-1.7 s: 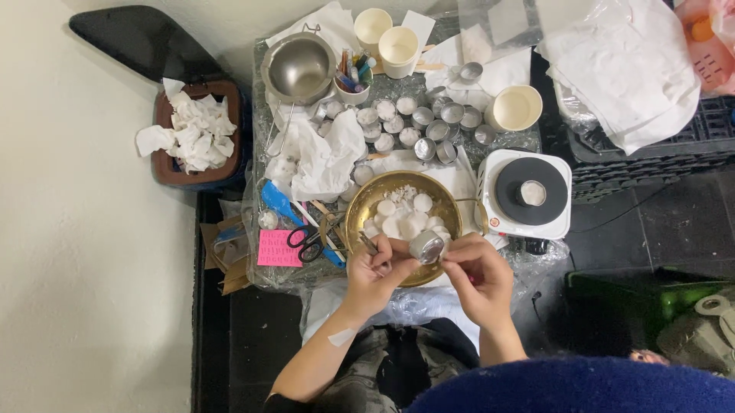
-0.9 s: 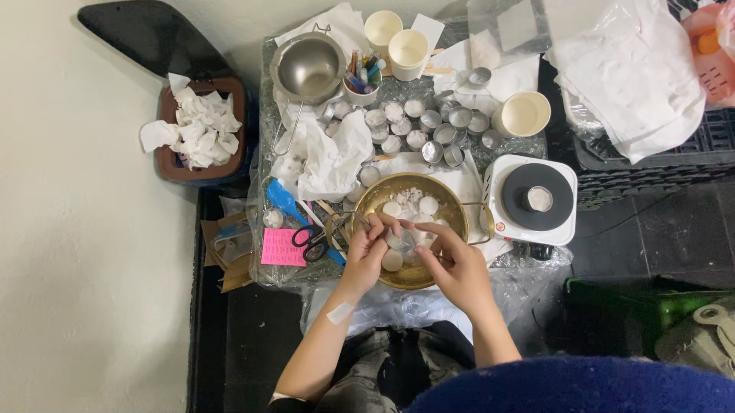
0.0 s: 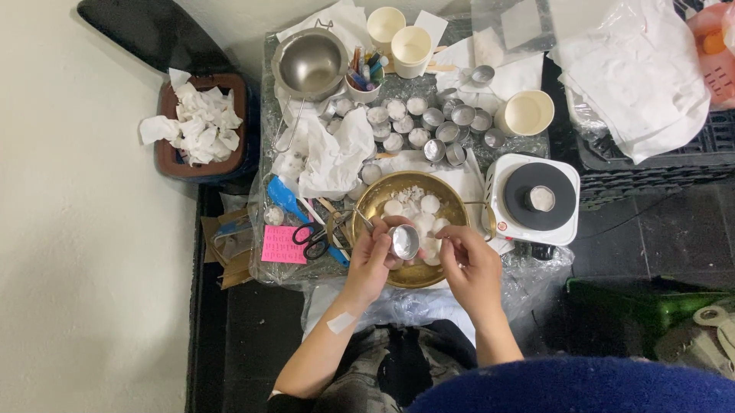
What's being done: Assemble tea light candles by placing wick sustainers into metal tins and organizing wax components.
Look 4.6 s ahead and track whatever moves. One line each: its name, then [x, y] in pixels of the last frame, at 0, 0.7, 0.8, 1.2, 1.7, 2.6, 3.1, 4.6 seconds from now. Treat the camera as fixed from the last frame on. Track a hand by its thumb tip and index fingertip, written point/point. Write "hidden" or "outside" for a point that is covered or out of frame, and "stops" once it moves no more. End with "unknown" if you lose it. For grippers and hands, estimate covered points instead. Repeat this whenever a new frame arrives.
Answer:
empty aluminum tea light tin: [404, 241] [414, 246] [416, 248] [416, 248] [418, 249] [418, 244] [414, 244] [429, 236]
thin metal pick tool: [366, 221] [377, 250] [381, 256] [381, 254] [381, 245] [392, 207] [383, 203] [389, 230]
left hand: [384, 234]/[386, 238] [407, 251]/[387, 256] [412, 255]/[389, 258] [414, 253]/[389, 258] [409, 252]/[392, 256] [423, 221]/[405, 229] [411, 215]/[400, 226] [432, 252]/[404, 238]
right hand: [446, 241]/[443, 234] [436, 258]/[436, 250] [439, 256]/[435, 247] [444, 261]/[430, 254] [435, 262]/[429, 256] [425, 255]/[423, 249] [430, 256]/[433, 248] [434, 253]/[437, 246]

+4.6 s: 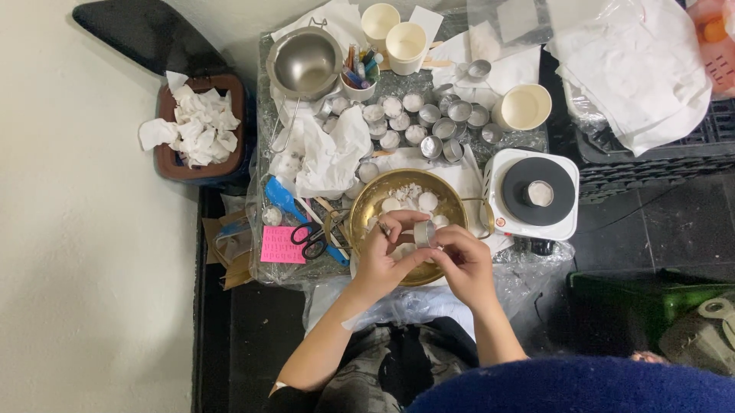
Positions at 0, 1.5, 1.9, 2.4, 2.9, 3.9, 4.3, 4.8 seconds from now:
thin metal pick tool: [384, 229] [386, 240] [384, 245] [386, 244] [379, 225] [385, 230] [379, 228] [372, 235]
left hand: [427, 250]/[398, 237] [430, 259]/[395, 248] [431, 265]/[390, 249] [428, 252]/[395, 241] [412, 252]/[389, 244] [414, 256]/[394, 248] [416, 258]/[394, 249] [418, 257]/[389, 253]
right hand: [430, 251]/[433, 244] [439, 243]/[441, 228] [443, 236]/[442, 230] [444, 241]/[434, 228] [450, 240]/[429, 234] [462, 232]/[446, 224] [441, 253]/[444, 246] [440, 250]/[445, 242]

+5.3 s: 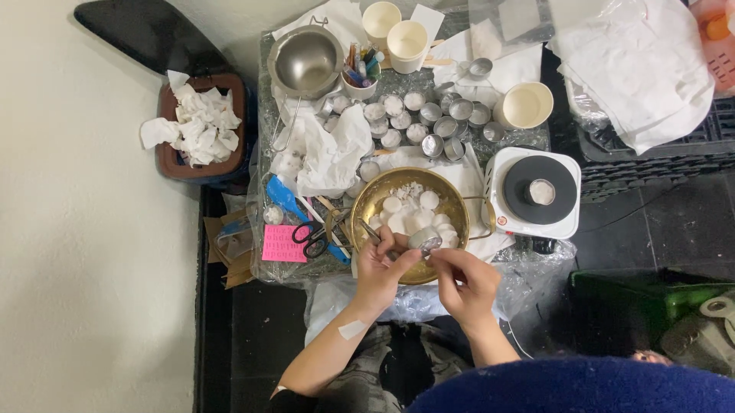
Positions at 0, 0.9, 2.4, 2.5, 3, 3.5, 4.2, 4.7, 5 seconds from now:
empty aluminum tea light tin: [425, 241] [429, 243] [428, 248] [429, 247] [429, 251] [405, 238] [408, 251] [478, 204] [475, 189]
thin metal pick tool: [371, 233] [373, 241] [375, 244] [375, 244] [374, 239] [351, 236] [362, 239] [364, 234] [377, 239]
left hand: [416, 254]/[388, 255] [421, 261]/[389, 261] [422, 265]/[388, 265] [423, 264]/[388, 266] [419, 266]/[385, 264] [398, 255]/[370, 254] [401, 269]/[368, 256] [387, 246]/[367, 247] [395, 253]/[374, 255]
right hand: [439, 257]/[439, 251] [444, 255]/[447, 250] [442, 259]/[443, 255] [443, 259]/[442, 254] [442, 269]/[441, 265] [435, 239]/[445, 243] [432, 247]/[422, 229] [462, 202]/[463, 191] [480, 134]/[481, 135]

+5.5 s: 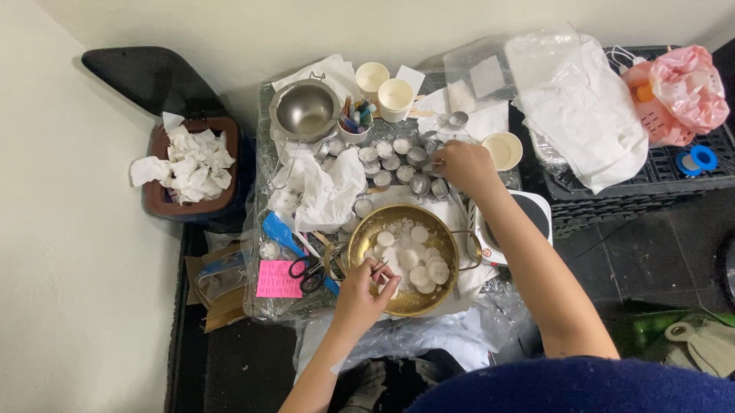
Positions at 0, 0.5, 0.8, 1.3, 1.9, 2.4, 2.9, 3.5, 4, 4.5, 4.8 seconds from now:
empty aluminum tea light tin: [465, 197] [459, 179] stops
empty aluminum tea light tin: [434, 166] [414, 249] [408, 253] [412, 257] [420, 259] [420, 258] [419, 263] [418, 261] [430, 251] [423, 251] [427, 260]
thin metal pick tool: [379, 266] [377, 244] [372, 245] [376, 263] [386, 274] [386, 279] [384, 272] [383, 268] [389, 259] [378, 256] [377, 247]
left hand: [398, 278]/[381, 276] [411, 257]/[390, 254] [404, 268]/[384, 262] [413, 268]/[388, 271] [419, 271]/[395, 277] [424, 275]/[395, 283] [422, 277]/[395, 286] [421, 274]/[389, 286] [426, 267]/[396, 279] [416, 266]/[389, 276] [416, 268]/[390, 272]
right hand: [438, 169]/[436, 164] [423, 243]/[424, 252] [431, 255]/[427, 242] [441, 265]/[446, 253] [435, 271]/[438, 266] [436, 270]/[437, 264] [440, 272]/[439, 266] [440, 270]/[435, 267] [450, 267]/[454, 259] [438, 262]/[433, 253] [434, 267]/[428, 252]

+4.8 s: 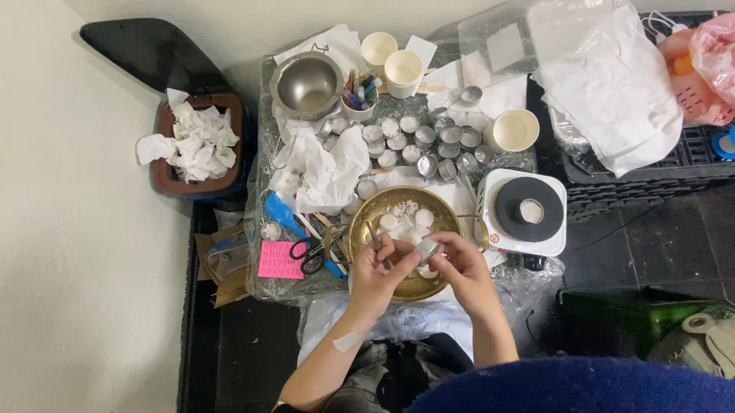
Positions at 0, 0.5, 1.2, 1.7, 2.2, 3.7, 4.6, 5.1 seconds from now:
empty aluminum tea light tin: [426, 250] [423, 250] [421, 237] [459, 158] [434, 152] stops
tea light tin with wax: [531, 211] [531, 211] [531, 211] [531, 211] [531, 211] [531, 211] [520, 215] [419, 238]
metal tweezers: hidden hidden [465, 189] [460, 192] [454, 195] [535, 230] [528, 230] [433, 249]
left hand: [414, 258]/[388, 261] [405, 256]/[384, 256] [386, 251]/[391, 250] [370, 247]/[389, 256] [382, 249]/[400, 262] [389, 256]/[389, 249] [392, 255]/[391, 250] [379, 250]/[383, 242]
right hand: [434, 257]/[429, 241] [439, 254]/[427, 246] [428, 255]/[429, 245] [462, 155]/[469, 153] [454, 209]/[440, 212] [545, 235]/[546, 229] [541, 232]/[541, 227] [443, 257]/[444, 252]

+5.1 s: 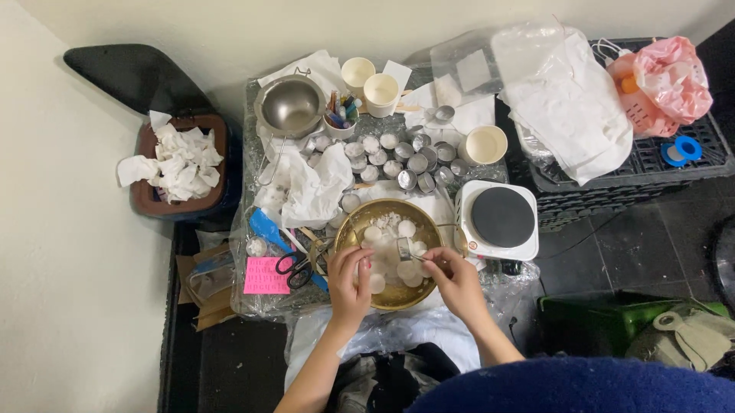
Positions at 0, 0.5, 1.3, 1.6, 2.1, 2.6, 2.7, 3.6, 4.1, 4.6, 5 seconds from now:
tea light tin with wax: [404, 248] [407, 245] [420, 239] [427, 248] [429, 238] [440, 154] [438, 151] [432, 155] stops
thin metal pick tool: [359, 247] [352, 243] [351, 238] [355, 237] [334, 264] [303, 233] [306, 221] [267, 198] [275, 207] [293, 205] [289, 196]
metal tweezers: [418, 258] [422, 253] [436, 252] [442, 264] [443, 249] [448, 162] [444, 159] [442, 163] [435, 241] [427, 256] [426, 257]
crumpled white paper towel: [315, 186] [315, 186] [315, 186] [315, 186] [315, 186] [319, 185] [319, 186] [275, 167] [268, 173] [271, 182] [271, 182]
left hand: [366, 261]/[370, 252] [356, 260]/[363, 253] [357, 261]/[360, 259] [359, 262]/[362, 261] [341, 264]/[343, 260] [321, 234]/[308, 222] [326, 222]/[310, 208] [279, 198]/[266, 186] [289, 216]/[273, 192] [309, 220]/[293, 209] [311, 228]/[294, 214]
right hand: [428, 265]/[428, 260] [433, 261]/[427, 261] [445, 260]/[439, 264] [450, 272]/[445, 275] [453, 254]/[446, 252] [453, 163]/[457, 161] [450, 158]/[454, 157] [441, 162]/[448, 158] [426, 245]/[429, 246] [415, 259]/[426, 267] [415, 261]/[430, 271]

